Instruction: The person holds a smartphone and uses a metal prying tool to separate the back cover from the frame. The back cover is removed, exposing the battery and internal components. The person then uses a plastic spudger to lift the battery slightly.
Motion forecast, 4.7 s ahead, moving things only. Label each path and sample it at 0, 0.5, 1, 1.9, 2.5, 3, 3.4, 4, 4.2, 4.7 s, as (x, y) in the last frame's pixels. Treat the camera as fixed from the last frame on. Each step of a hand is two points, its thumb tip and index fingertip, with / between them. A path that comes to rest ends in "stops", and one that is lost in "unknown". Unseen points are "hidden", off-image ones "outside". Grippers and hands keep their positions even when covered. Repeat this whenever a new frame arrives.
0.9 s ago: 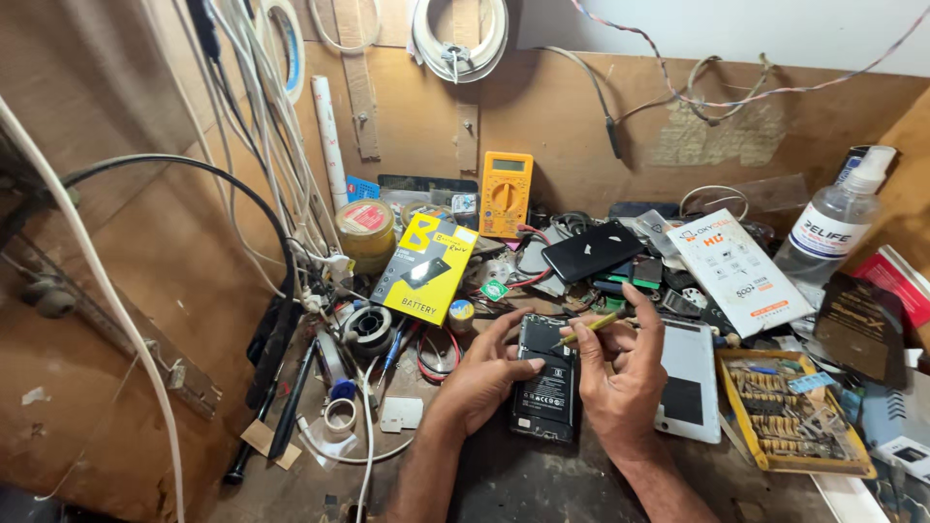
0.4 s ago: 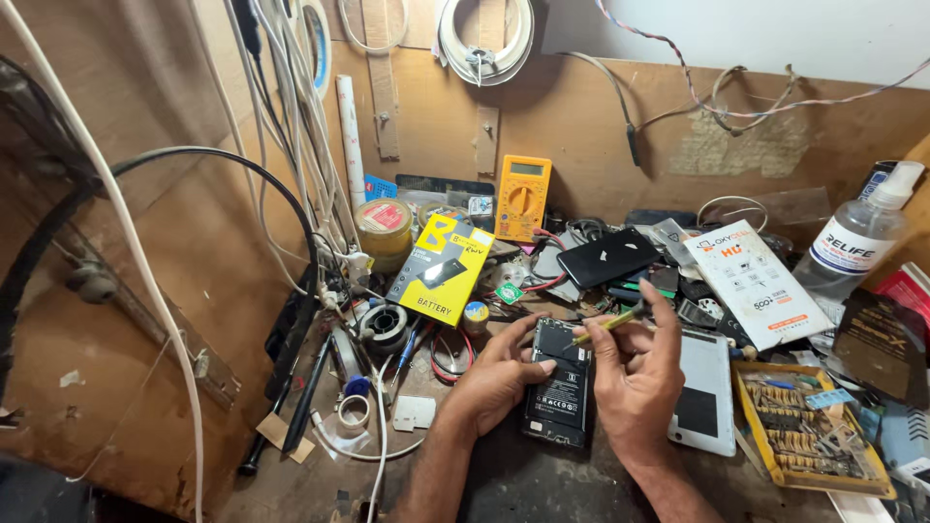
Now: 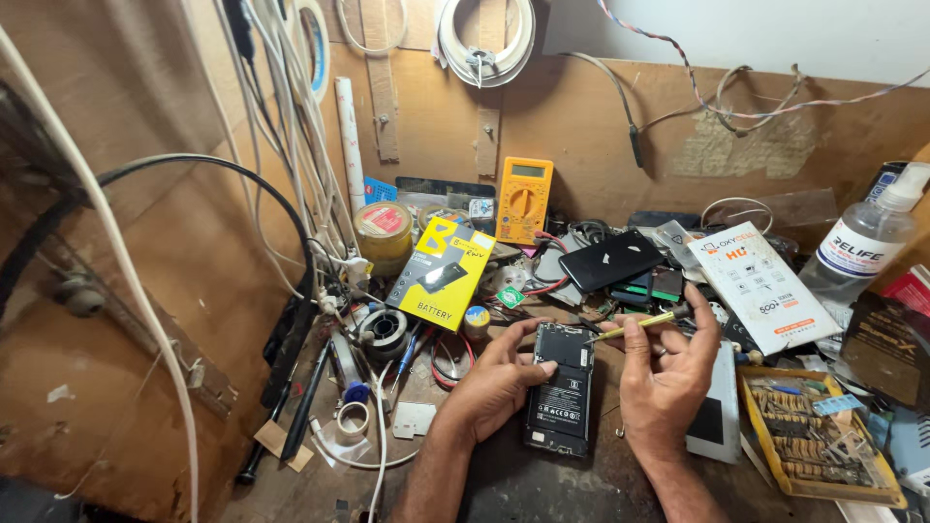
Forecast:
yellow precision screwdriver: (639, 324) (648, 329) (644, 336) (646, 331) (633, 327) (615, 327) (612, 327) (604, 324) (603, 323) (598, 320)
left hand: (551, 369)/(549, 324) (547, 367)/(545, 328) (546, 361)/(550, 334) (548, 363)/(550, 337) (551, 366)/(556, 338) (553, 367)/(561, 338) (554, 365)/(557, 337) (557, 383)/(559, 338) stops
right hand: (629, 320)/(682, 285) (637, 327)/(696, 294) (632, 334)/(687, 298) (634, 329)/(691, 293) (622, 327)/(675, 291) (603, 329)/(654, 290) (600, 328)/(649, 290) (587, 329)/(632, 287) (586, 331)/(627, 287) (576, 330)/(622, 280)

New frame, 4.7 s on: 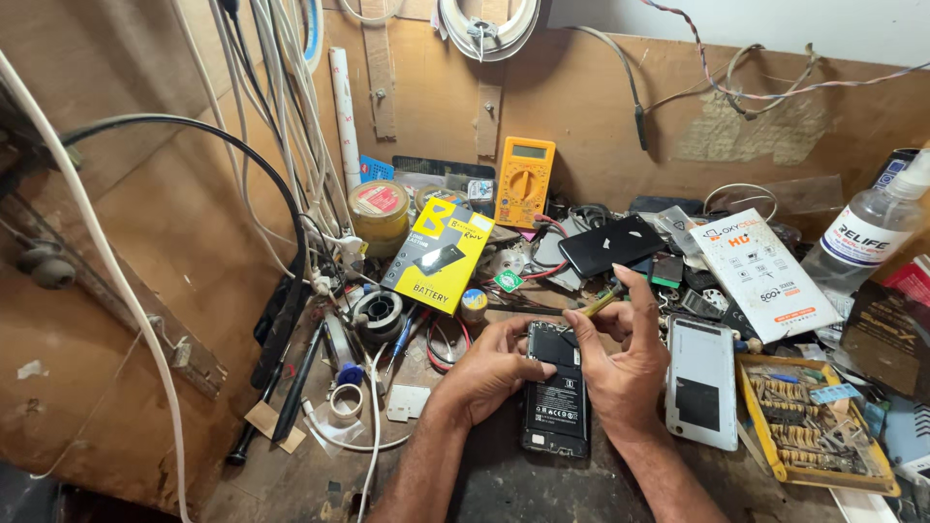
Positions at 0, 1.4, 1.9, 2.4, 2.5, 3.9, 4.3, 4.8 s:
yellow precision screwdriver: (594, 307) (595, 297) (596, 303) (595, 296) (597, 299) (578, 322) (575, 318) (571, 316)
right hand: (572, 316)/(620, 266) (581, 307)/(610, 261) (594, 296)/(616, 256) (583, 302)/(616, 255) (584, 298)/(615, 253) (570, 330)/(574, 323) (569, 326)/(582, 320) (576, 332)/(584, 321)

